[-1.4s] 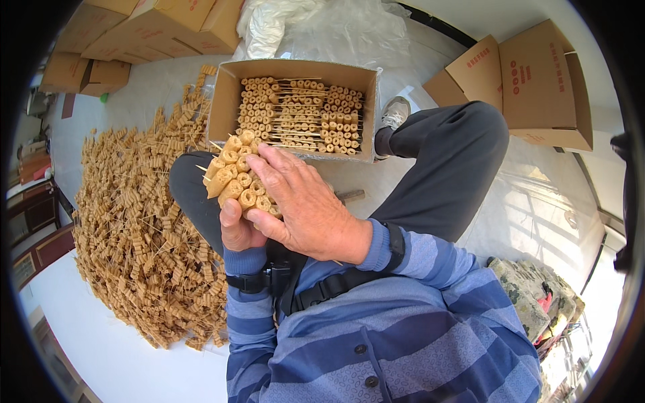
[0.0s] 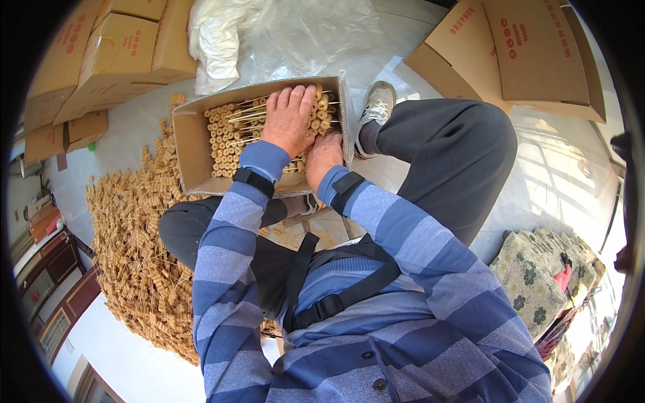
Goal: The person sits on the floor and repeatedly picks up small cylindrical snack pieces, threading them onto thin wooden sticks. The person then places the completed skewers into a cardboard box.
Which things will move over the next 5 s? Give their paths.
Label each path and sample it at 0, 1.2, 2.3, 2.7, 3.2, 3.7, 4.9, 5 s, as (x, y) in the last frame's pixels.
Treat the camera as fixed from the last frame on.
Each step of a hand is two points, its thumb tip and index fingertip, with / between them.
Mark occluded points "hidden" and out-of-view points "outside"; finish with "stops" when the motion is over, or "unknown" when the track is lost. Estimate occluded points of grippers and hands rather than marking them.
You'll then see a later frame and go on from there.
bundle of snack skewers: (302, 117) (309, 119) (310, 124) stops
left hand: (309, 133)/(313, 85) (317, 133)/(321, 89) (321, 118)/(325, 101) (326, 111)/(326, 100) (315, 103)/(317, 99) (304, 106)/(317, 97) (239, 274)/(237, 266) (240, 274)/(238, 267)
right hand: (317, 154)/(320, 144) (316, 161)/(318, 140) (316, 156)/(322, 148) (316, 158)/(322, 150) (316, 159)/(321, 149) (319, 157)/(323, 148) (317, 128)/(307, 120) (317, 128)/(306, 120)

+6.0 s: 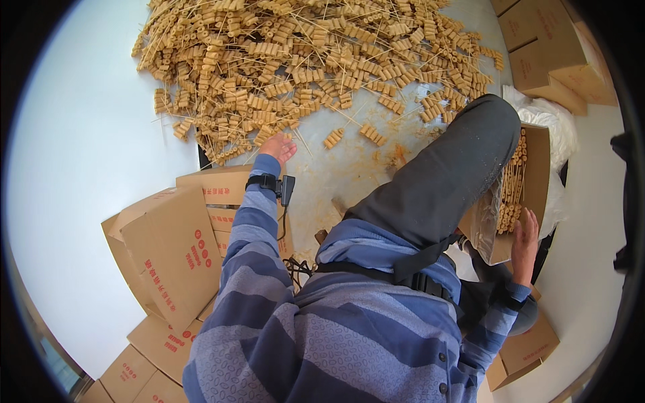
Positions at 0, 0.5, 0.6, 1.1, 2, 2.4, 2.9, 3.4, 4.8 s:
skewer with five snack rolls: hidden hidden hidden (283, 112) (471, 137) (508, 127) (469, 116) (449, 128) (430, 123)
pair of snack skewers: hidden hidden hidden (266, 115) (422, 96) (409, 89) (474, 78) (352, 54) hidden
left hand: (281, 132)/(286, 135) (281, 116)/(290, 124) (282, 116)/(291, 122) (284, 107)/(294, 108) (436, 161)/(456, 142) (422, 150)/(426, 155) (480, 144)/(484, 149) (365, 66)/(377, 68) (476, 111)/(485, 130)
right hand: (519, 223)/(526, 209) (513, 242)/(519, 226) (511, 243)/(516, 227) (517, 193)/(515, 175) (464, 165)/(439, 150) (513, 170)/(498, 154) (493, 179)/(479, 167) (480, 193)/(469, 182) (454, 204)/(457, 186)

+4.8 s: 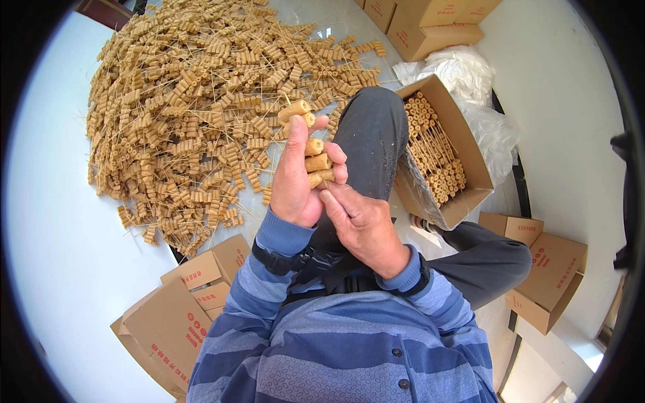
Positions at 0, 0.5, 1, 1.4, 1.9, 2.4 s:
open cardboard box of skewers: (438, 149) (438, 149) (438, 149) (438, 149) (438, 149) (421, 146)
skewer with five snack rolls: (311, 145) (310, 141) (314, 131) (311, 135) (195, 151) hidden
left hand: (290, 121)/(324, 126) (307, 143)/(338, 135) (339, 160)/(357, 155) (332, 157)/(347, 150) (203, 150)/(213, 145) (226, 134)/(235, 128)
right hand: (326, 201)/(323, 185) (332, 200)/(329, 184) (340, 190)/(334, 174) (337, 198)/(337, 178) (443, 182)/(454, 172) (469, 193)/(464, 201)

